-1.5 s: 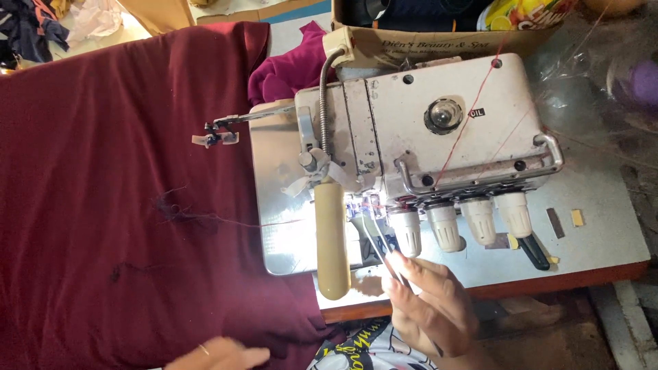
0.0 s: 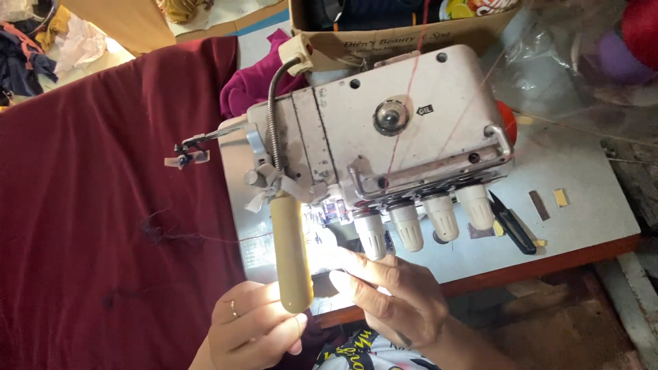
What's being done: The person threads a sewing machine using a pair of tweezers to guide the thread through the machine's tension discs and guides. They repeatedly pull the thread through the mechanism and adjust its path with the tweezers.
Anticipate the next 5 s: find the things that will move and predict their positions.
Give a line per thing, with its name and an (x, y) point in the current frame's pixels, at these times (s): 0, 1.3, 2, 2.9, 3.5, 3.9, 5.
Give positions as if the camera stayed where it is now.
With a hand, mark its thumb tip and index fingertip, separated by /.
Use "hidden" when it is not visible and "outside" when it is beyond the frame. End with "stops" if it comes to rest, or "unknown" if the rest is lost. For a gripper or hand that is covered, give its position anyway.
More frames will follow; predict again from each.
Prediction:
metal tweezers: (355, 272) (382, 272) (430, 327) (350, 271) (358, 261) (359, 260) (338, 257)
left hand: (304, 327)/(297, 324) (302, 316)/(298, 321) (299, 326)/(288, 334) (310, 323)/(300, 329) (300, 318)/(290, 329) (301, 317)/(293, 325) (287, 322)/(285, 330)
right hand: (359, 292)/(343, 279) (378, 308)/(378, 280) (404, 344)/(392, 329) (353, 307)/(344, 295) (363, 294)/(361, 281) (362, 303)/(363, 286) (344, 295)/(345, 287)

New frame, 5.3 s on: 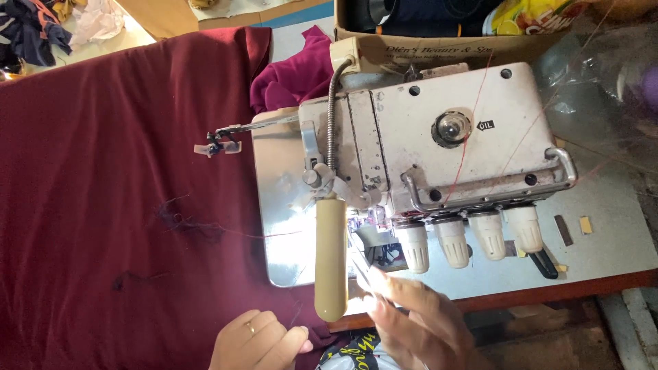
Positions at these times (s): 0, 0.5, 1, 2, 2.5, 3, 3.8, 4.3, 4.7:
metal tweezers: (367, 277) (390, 271) (398, 311) (382, 305) (412, 308) (519, 304) (473, 279) stops
black thread snips: (544, 261) (544, 261) (544, 261) (544, 261) (544, 261) (544, 261) (540, 250) (431, 314) (285, 311)
dark thread tangle with long tail: (173, 218) (173, 218) (173, 218) (173, 218) (173, 218) (173, 218) (199, 250) (235, 269) (218, 286)
left hand: (300, 326)/(296, 339) (293, 334)/(291, 346) (282, 339)/(275, 355) (255, 356)/(252, 364) unknown
right hand: (375, 317)/(382, 305) (389, 306)/(393, 286) (410, 365)/(414, 322) (381, 339)/(404, 324) (413, 337)/(417, 320) (499, 284)/(499, 287) (521, 246)/(536, 226) (439, 313)/(428, 295) (298, 309)/(285, 293)

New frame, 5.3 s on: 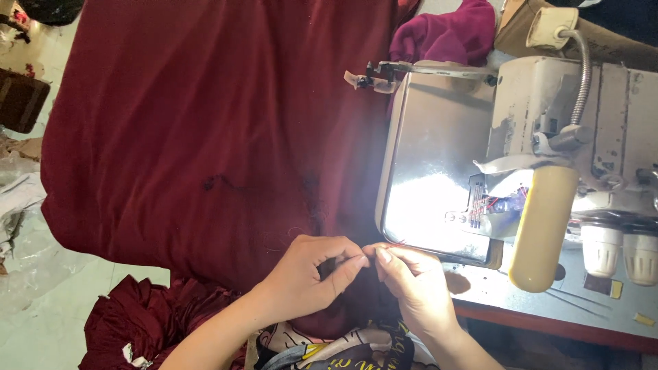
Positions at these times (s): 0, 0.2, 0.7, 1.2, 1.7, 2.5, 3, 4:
metal tweezers: (574, 300) (574, 300) (574, 300) (574, 300) (574, 300) (576, 308) (598, 336) (551, 299)
black thread snips: (382, 263) (386, 267) (393, 315) (575, 354) outside outside stops
left hand: (364, 262)/(363, 274) (303, 206)/(304, 209) (334, 295)/(338, 298) (397, 308)/(402, 301) (431, 264)/(426, 245) (504, 283)/(506, 281) (444, 244)/(437, 245) (446, 243)/(440, 256)
right hand: (380, 251)/(364, 254) (378, 259)/(362, 253) (359, 325)/(368, 284) outside outside (561, 304)/(568, 299) (549, 323)/(549, 312) (518, 283)/(525, 276)

